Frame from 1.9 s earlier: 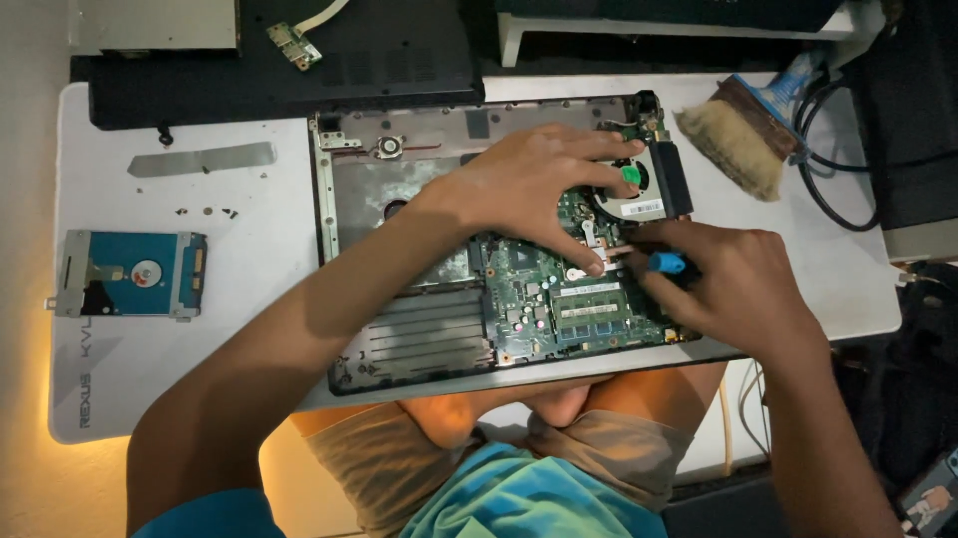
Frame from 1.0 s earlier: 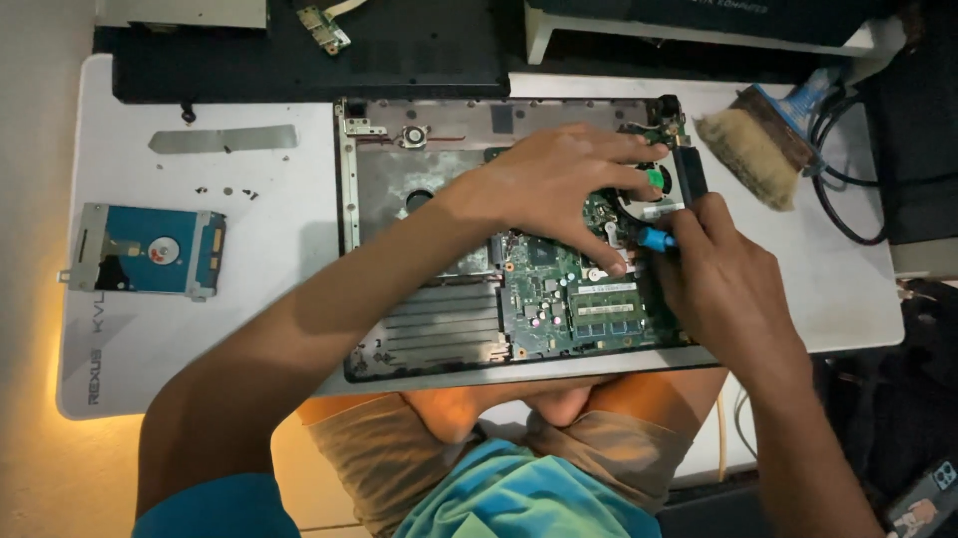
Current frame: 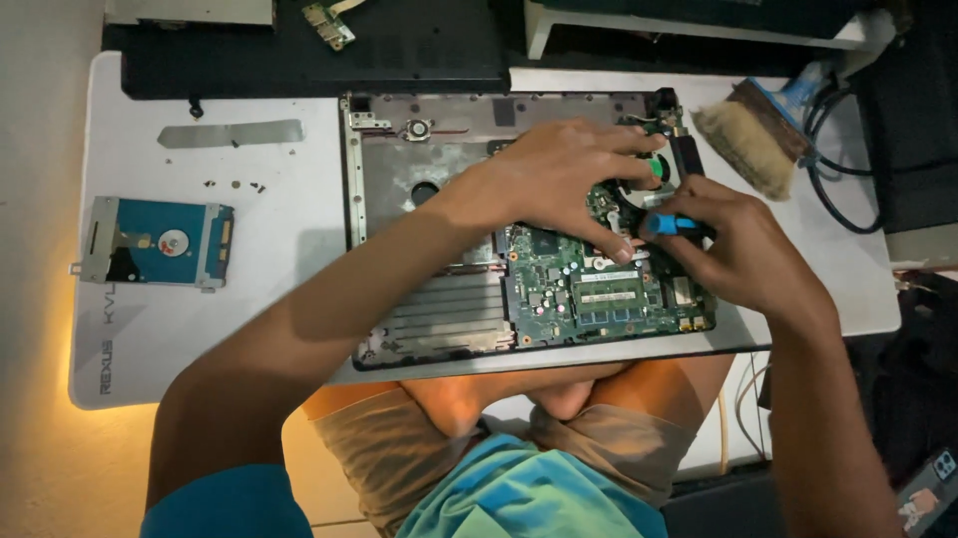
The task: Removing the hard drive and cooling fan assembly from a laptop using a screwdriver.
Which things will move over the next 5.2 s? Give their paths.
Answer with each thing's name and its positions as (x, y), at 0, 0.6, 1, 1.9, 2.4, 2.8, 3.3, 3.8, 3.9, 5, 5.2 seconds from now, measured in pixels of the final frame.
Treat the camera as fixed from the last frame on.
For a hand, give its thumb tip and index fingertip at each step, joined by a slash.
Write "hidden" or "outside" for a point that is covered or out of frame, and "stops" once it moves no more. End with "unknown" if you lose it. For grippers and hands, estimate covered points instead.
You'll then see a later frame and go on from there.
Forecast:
blue and black screwdriver: (665, 224) (652, 232) (690, 193) (699, 170) (724, 193) (688, 161) (655, 174) (658, 178) (660, 177) (684, 187) (683, 186)
thin black and white antenna wires: hidden hidden hidden (616, 202) (616, 202) (616, 202) (610, 191) (610, 184) (611, 188) (611, 184) (609, 179)
left hand: (621, 268)/(643, 181) (618, 272)/(639, 182) (622, 270)/(639, 179) (613, 281)/(648, 88) (645, 205)/(656, 111) (615, 175)/(595, 159) (602, 180)/(594, 156) (600, 174)/(593, 173) (604, 171)/(598, 168) (604, 136)/(600, 136) (602, 114)/(594, 120)
right hand: (667, 245)/(651, 229) (666, 249)/(652, 224) (684, 200)/(673, 188) (686, 174)/(677, 164) (685, 180)/(696, 153) (646, 201)/(686, 122) (623, 224)/(658, 126) (623, 223)/(657, 112) (628, 222)/(656, 117) (642, 225)/(671, 123) (636, 226)/(670, 122)

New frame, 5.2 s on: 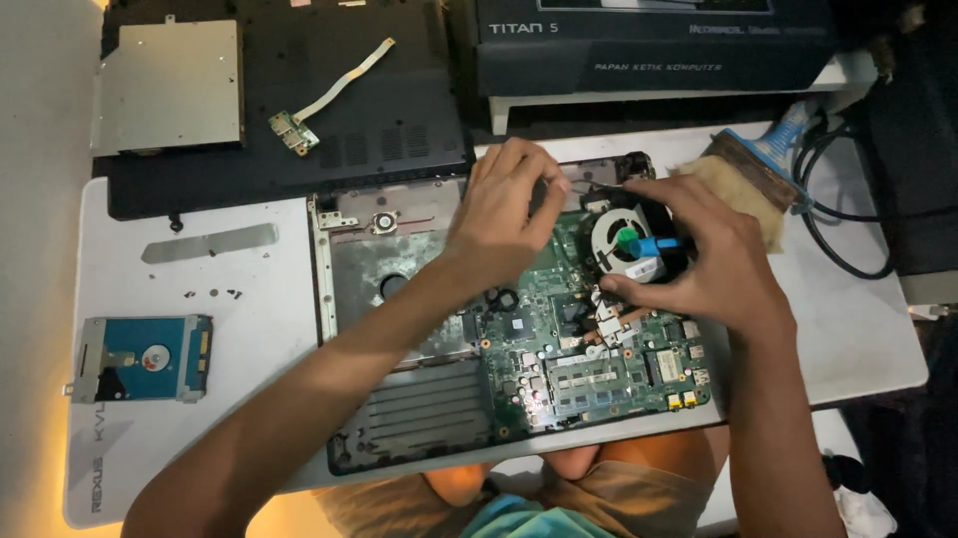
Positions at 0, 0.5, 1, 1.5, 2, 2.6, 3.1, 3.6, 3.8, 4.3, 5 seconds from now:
blue and black screwdriver: (654, 247) (652, 237) (667, 209) (672, 228) (659, 231) (657, 236) (679, 227) (639, 253) (648, 249) (660, 209) (538, 197)
cooling fan with copper heatsink: (629, 250) (622, 252) (624, 253) (633, 259) (627, 258) (622, 255) (610, 256) (608, 256) (614, 253) (614, 197) (457, 170)
thin black and white antenna wires: (576, 247) (587, 260) (606, 239) (567, 162) (525, 177) (487, 166) (516, 162) (515, 161) (509, 157) (376, 175) (376, 175)
left hand: (560, 186)/(555, 189) (598, 235)/(609, 201) (602, 248)/(628, 188) (525, 134)/(580, 120) (497, 195)/(509, 183) (405, 185)/(391, 177) (479, 203)/(475, 201) (467, 190)/(457, 192) (455, 180)/(459, 176) (499, 200)/(542, 163) (401, 139)/(461, 169)
right hand: (613, 289)/(631, 186) (618, 246)/(635, 175) (636, 197)/(637, 184) (640, 217)/(639, 194) (628, 246)/(649, 184) (618, 252)/(648, 188) (628, 212)/(648, 191) (586, 296)/(627, 204) (598, 313)/(628, 195) (599, 253)/(624, 139) (496, 207)/(496, 88)

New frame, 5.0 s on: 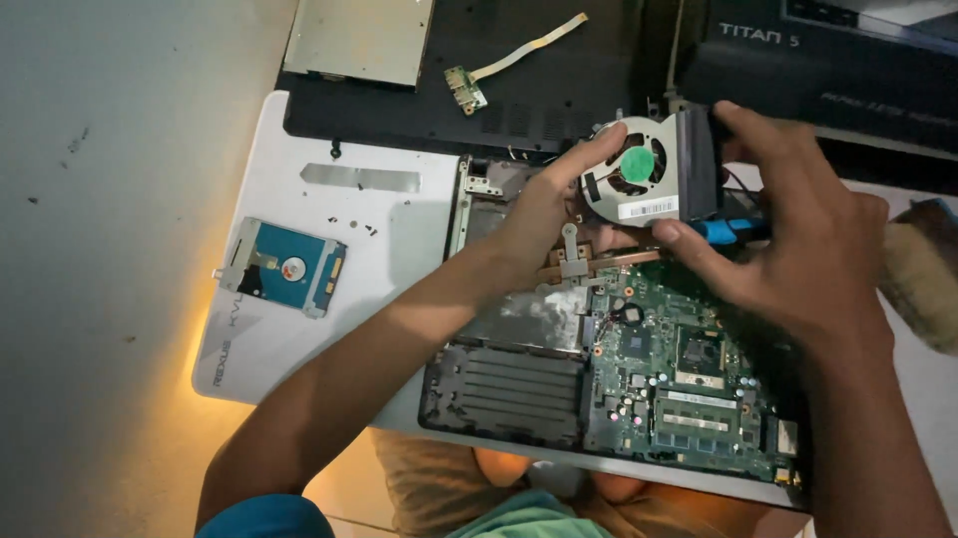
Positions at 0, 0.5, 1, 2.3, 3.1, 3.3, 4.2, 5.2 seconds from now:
blue and black screwdriver: (726, 232) (794, 205) (849, 184) (867, 177) (906, 167) (923, 187) (795, 247) (887, 386)
cooling fan with copper heatsink: (641, 178) (647, 211) (641, 201) (651, 254) (642, 212) (617, 183) (602, 191) (611, 197)
left hand: (607, 131)/(646, 178) (604, 156)/(648, 182) (604, 178)/(630, 196) (635, 173)/(697, 205) (636, 167)/(653, 184) (608, 135)/(612, 143) (601, 144)/(606, 134) (616, 151)/(620, 141)
right hand: (667, 227)/(729, 103) (749, 189)/(741, 150) (807, 149)/(772, 155) (824, 143)/(832, 157) (864, 135)/(873, 138) (844, 214)/(879, 181) (795, 277)/(798, 237) (856, 399)/(863, 356)

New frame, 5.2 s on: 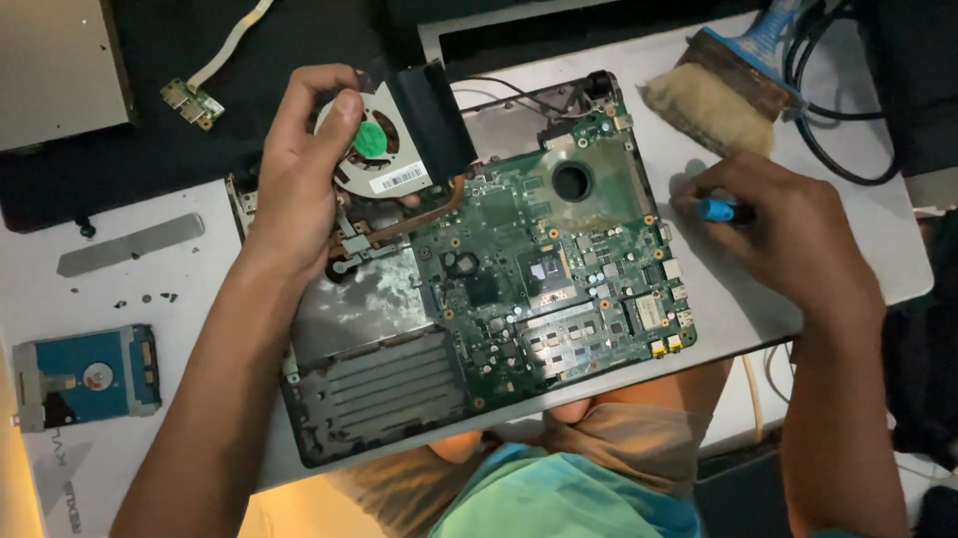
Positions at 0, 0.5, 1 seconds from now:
blue and black screwdriver: (721, 211) (718, 172) (477, 256)
cooling fan with copper heatsink: (380, 149) (418, 157) (476, 149)
left hand: (349, 100)/(360, 86) (398, 122)/(409, 87) (466, 116)/(477, 93)
right hand: (704, 234)/(694, 194) (714, 192)/(709, 176) (492, 256)/(426, 245)

